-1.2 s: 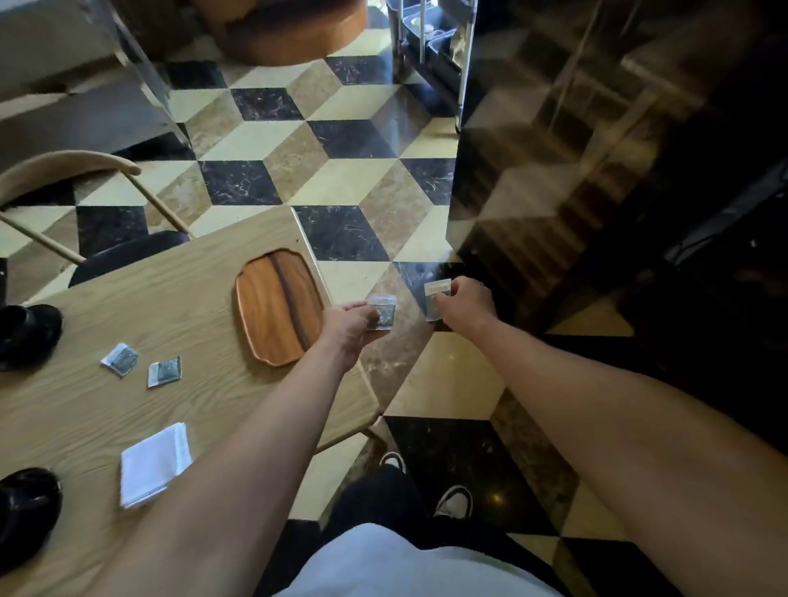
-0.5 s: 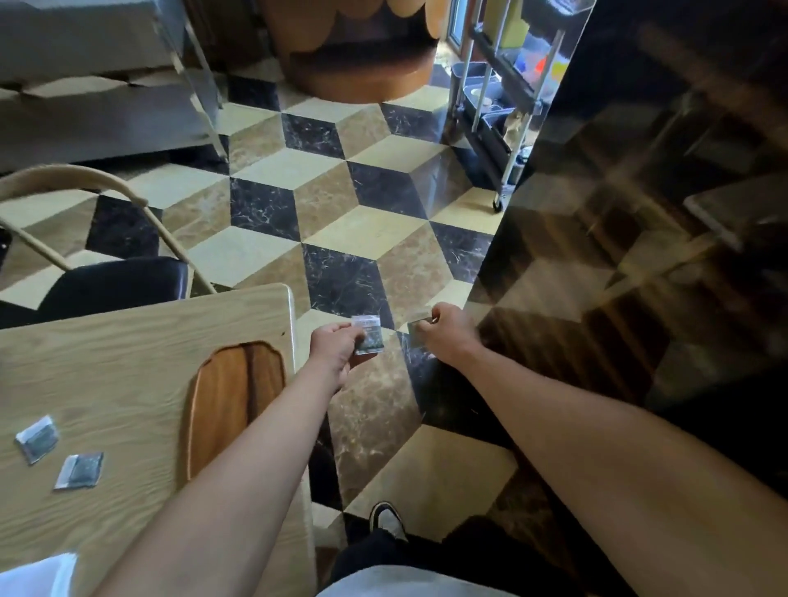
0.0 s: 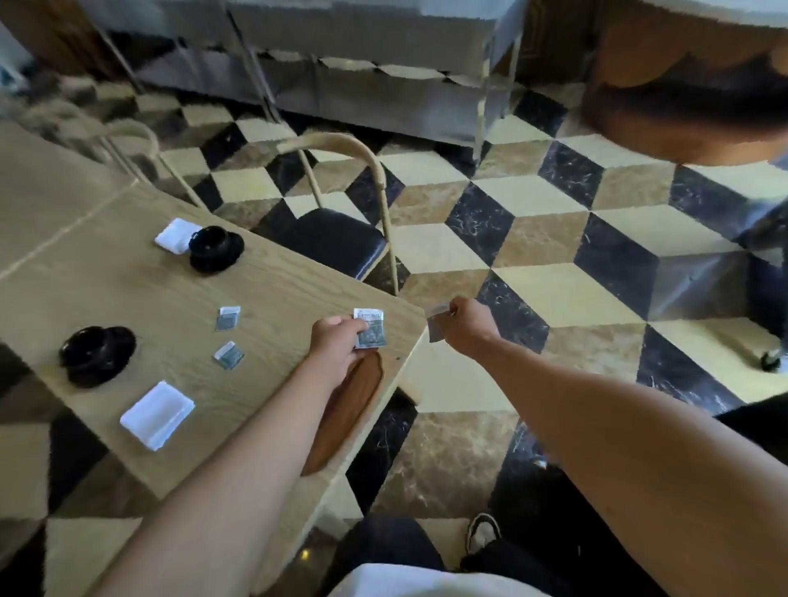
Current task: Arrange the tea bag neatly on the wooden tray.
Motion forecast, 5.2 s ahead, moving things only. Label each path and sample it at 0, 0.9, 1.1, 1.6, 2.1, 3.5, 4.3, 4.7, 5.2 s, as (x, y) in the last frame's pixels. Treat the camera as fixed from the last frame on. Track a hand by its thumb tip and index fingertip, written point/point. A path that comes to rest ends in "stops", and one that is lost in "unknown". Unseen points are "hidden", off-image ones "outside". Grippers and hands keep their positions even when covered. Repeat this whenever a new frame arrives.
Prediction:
tea bag sachet: (369, 329) (196, 368) (206, 379) (295, 407) (308, 421) (308, 421) (308, 421) (308, 421) hidden
tea bag sachet: (438, 322) (229, 326) (235, 335) (317, 370) (341, 377) (339, 374) (339, 374) (339, 374) hidden
tea bag sachet: (228, 356) (228, 356) (228, 356) (228, 356) (228, 356) (230, 352) (238, 372) (280, 406) (306, 419)
tea bag sachet: (228, 318) (228, 318) (228, 318) (228, 318) (228, 318) (225, 318) (256, 328) (315, 363) (342, 375)
left hand: (362, 330)/(361, 326) (191, 373)/(186, 367) (203, 383)/(196, 382) (292, 410)/(288, 411) (300, 423)/(295, 437) (229, 344)/(211, 362) (240, 368)/(225, 373) (276, 402)/(273, 408) (289, 420)/(292, 422)
right hand: (436, 324)/(438, 323) (231, 318)/(234, 319) (234, 328)/(239, 329) (327, 364)/(330, 362) (341, 372)/(347, 367) (228, 312)/(236, 302) (265, 320)/(252, 321) (325, 353)/(312, 354) (347, 363)/(341, 362)

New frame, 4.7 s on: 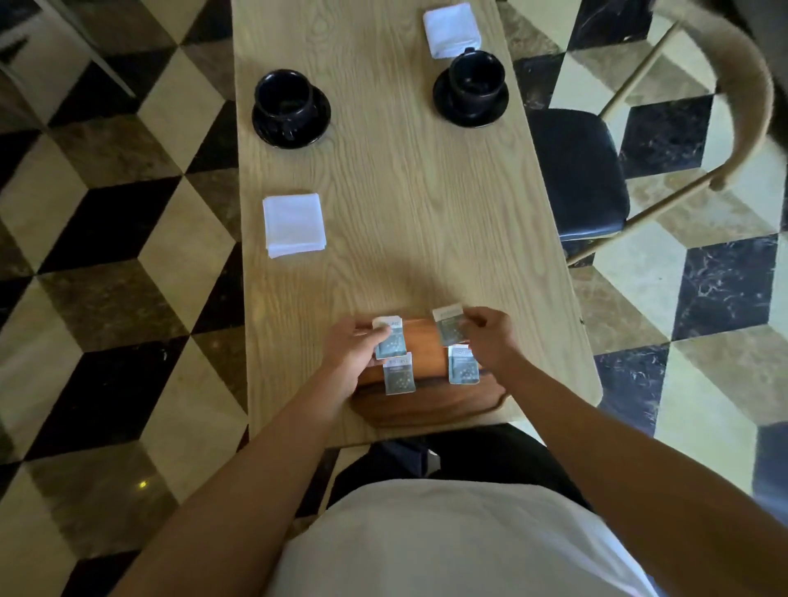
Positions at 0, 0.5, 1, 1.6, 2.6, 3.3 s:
tea bag sachet: (389, 337) (399, 373) (402, 374) (407, 367) (404, 371) (404, 379)
tea bag sachet: (451, 325) (463, 364) (462, 367) (457, 359) (457, 359) (464, 365)
left hand: (389, 330)/(382, 329) (385, 356)/(386, 362) (394, 359)/(380, 361) (414, 373)/(402, 353) (418, 376)/(387, 353) (428, 393)/(389, 334)
right hand: (468, 327)/(457, 314) (479, 361)/(474, 352) (477, 360)/(483, 368) (452, 363)/(464, 347) (449, 356)/(468, 345) (450, 388)/(472, 320)

